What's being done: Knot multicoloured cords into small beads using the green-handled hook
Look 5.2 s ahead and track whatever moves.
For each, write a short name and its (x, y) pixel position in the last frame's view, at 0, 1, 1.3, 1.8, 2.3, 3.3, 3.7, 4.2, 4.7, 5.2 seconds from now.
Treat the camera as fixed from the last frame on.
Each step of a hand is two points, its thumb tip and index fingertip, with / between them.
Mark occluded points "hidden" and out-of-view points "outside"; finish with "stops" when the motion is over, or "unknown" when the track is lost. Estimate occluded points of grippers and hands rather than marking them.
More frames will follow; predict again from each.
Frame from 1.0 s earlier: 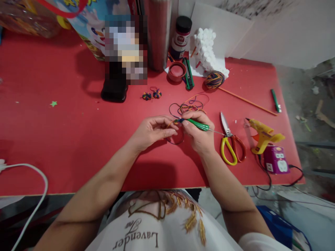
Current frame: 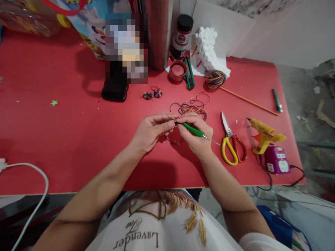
green-handled crochet hook: (193, 130) (189, 125) (191, 127) (193, 132) (193, 130) (201, 130) (202, 130) (197, 139) (200, 130) (204, 133)
multicoloured cord with partly knotted bead: (175, 123) (170, 121) (169, 121) (174, 128) (174, 126) (173, 127) (173, 126) (174, 124) (176, 133) (176, 133)
left hand: (178, 124)/(177, 118) (175, 124)/(173, 110) (172, 123)/(171, 109) (180, 131)/(176, 117) (179, 130)/(177, 115) (178, 128)/(176, 117) (176, 128)/(175, 117) (178, 127)/(174, 113) (180, 136)/(179, 122) (180, 135)/(180, 123)
right hand: (179, 125)/(177, 122) (181, 124)/(180, 115) (184, 124)/(182, 119) (178, 128)/(178, 124) (178, 127)/(179, 121) (193, 124)/(193, 126) (194, 123)/(193, 125) (184, 129)/(184, 123) (194, 123)/(191, 127) (193, 126)/(192, 130)

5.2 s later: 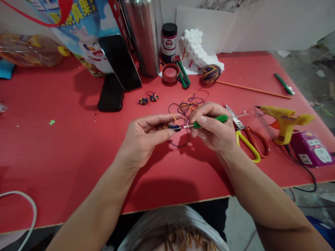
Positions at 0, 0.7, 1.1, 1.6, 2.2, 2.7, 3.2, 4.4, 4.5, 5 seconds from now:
green-handled crochet hook: (209, 121) (214, 119) (213, 118) (213, 118) (210, 124) (201, 133) (200, 132) (179, 141) (183, 142) (197, 137)
multicoloured cord with partly knotted bead: (176, 128) (176, 125) (176, 123) (174, 121) (172, 118) (169, 116) stops
left hand: (182, 130)/(178, 115) (181, 127)/(175, 116) (179, 125)/(175, 117) (177, 124)/(175, 115) (173, 121)/(171, 113) (174, 120)/(170, 112) (173, 115)/(169, 110) (171, 113)/(164, 103) (171, 114)/(166, 103) (166, 116)/(174, 105)
right hand: (194, 116)/(195, 121) (198, 111)/(198, 118) (199, 110)/(198, 117) (199, 109)/(196, 115) (194, 115)/(191, 120) (185, 126)/(180, 122) (183, 127)/(178, 121) (168, 132)/(164, 124) (169, 133)/(166, 124) (178, 129)/(173, 126)

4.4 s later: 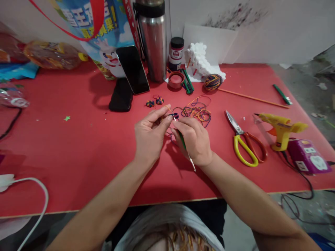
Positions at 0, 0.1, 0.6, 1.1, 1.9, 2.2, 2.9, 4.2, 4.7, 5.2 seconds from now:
green-handled crochet hook: (182, 139) (185, 141) (198, 136) (204, 135) (205, 138) (211, 126) (205, 128) (188, 137) (189, 143) (199, 140)
multicoloured cord with partly knotted bead: (174, 116) (174, 117) (173, 116) (174, 129) (173, 132) (174, 134) (169, 124) (169, 117) (172, 119) (169, 119)
left hand: (176, 115)/(170, 105) (176, 116)/(172, 105) (171, 117)/(179, 108) (170, 129)/(184, 122) (171, 132)/(187, 128) (172, 132)/(185, 122) (169, 125)/(172, 109) (167, 115)/(169, 97) (169, 118)/(174, 111) (169, 119)/(172, 97)
right hand: (173, 132)/(170, 124) (173, 132)/(172, 124) (182, 129)/(178, 126) (185, 128)/(185, 132) (185, 133)/(185, 138) (192, 122)/(193, 128) (190, 126)/(188, 124) (182, 136)/(173, 135) (179, 137)/(173, 134) (182, 136)/(177, 133)

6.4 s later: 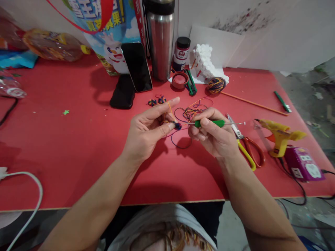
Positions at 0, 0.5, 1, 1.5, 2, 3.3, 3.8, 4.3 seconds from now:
green-handled crochet hook: (208, 123) (207, 122) (202, 126) (203, 127) (203, 129) (203, 136) (204, 129) (202, 129)
multicoloured cord with partly knotted bead: (177, 126) (178, 120) (173, 120) (176, 123) (175, 124) (178, 127) (182, 126) (183, 125)
left hand: (178, 125)/(177, 100) (178, 122)/(174, 100) (181, 123)/(174, 97) (182, 125)/(179, 98) (186, 126)/(180, 98) (186, 129)/(179, 92) (181, 125)/(174, 94) (183, 126)/(178, 96)
right hand: (201, 119)/(199, 121) (203, 114)/(198, 116) (196, 119)/(191, 120) (196, 120)/(192, 119) (195, 123)/(189, 122) (194, 133)/(190, 132) (199, 122)/(195, 119) (201, 122)/(196, 123)

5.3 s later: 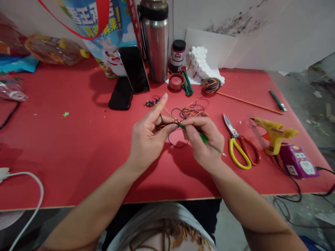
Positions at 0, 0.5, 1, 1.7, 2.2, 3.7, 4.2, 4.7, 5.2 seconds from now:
green-handled crochet hook: (194, 132) (193, 135) (193, 134) (192, 138) (197, 137) (197, 123) (193, 136) (194, 133) (209, 133)
multicoloured cord with partly knotted bead: (176, 123) (175, 127) (175, 126) (177, 129) (165, 125) (174, 123) (180, 127) (176, 143) (175, 147)
left hand: (180, 125)/(171, 94) (180, 125)/(175, 97) (176, 124)/(172, 95) (181, 126)/(177, 99) (170, 124)/(171, 98) (175, 122)/(172, 97) (184, 127)/(176, 98) (180, 146)/(187, 118) (176, 148)/(190, 120)
right hand: (186, 127)/(181, 124) (183, 136)/(181, 124) (186, 131)/(185, 120) (181, 138)/(179, 124) (186, 137)/(181, 126) (198, 116)/(191, 115) (184, 137)/(182, 126) (195, 122)/(189, 129) (205, 128)/(201, 130)

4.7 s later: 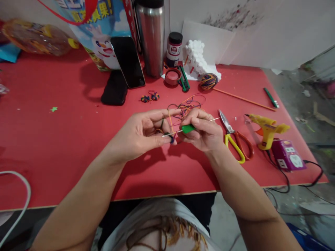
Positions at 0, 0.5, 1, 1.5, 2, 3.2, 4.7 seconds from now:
green-handled crochet hook: (191, 128) (206, 128) (206, 125) (205, 125) (183, 137) (183, 137) (192, 120)
multicoloured cord with partly knotted bead: (172, 138) (171, 142) (170, 136) (169, 128) (165, 123) (162, 118) (174, 123)
left hand: (176, 141)/(183, 112) (172, 144)/(186, 115) (172, 138)/(181, 108) (171, 131)/(173, 102) (171, 124)/(167, 106) (166, 119)/(170, 94) (177, 123)/(176, 94)
right hand: (192, 117)/(186, 124) (201, 122)/(197, 125) (200, 119)/(197, 123) (193, 118)/(191, 123) (173, 133)/(168, 130) (173, 133)/(168, 128) (197, 110)/(190, 115)

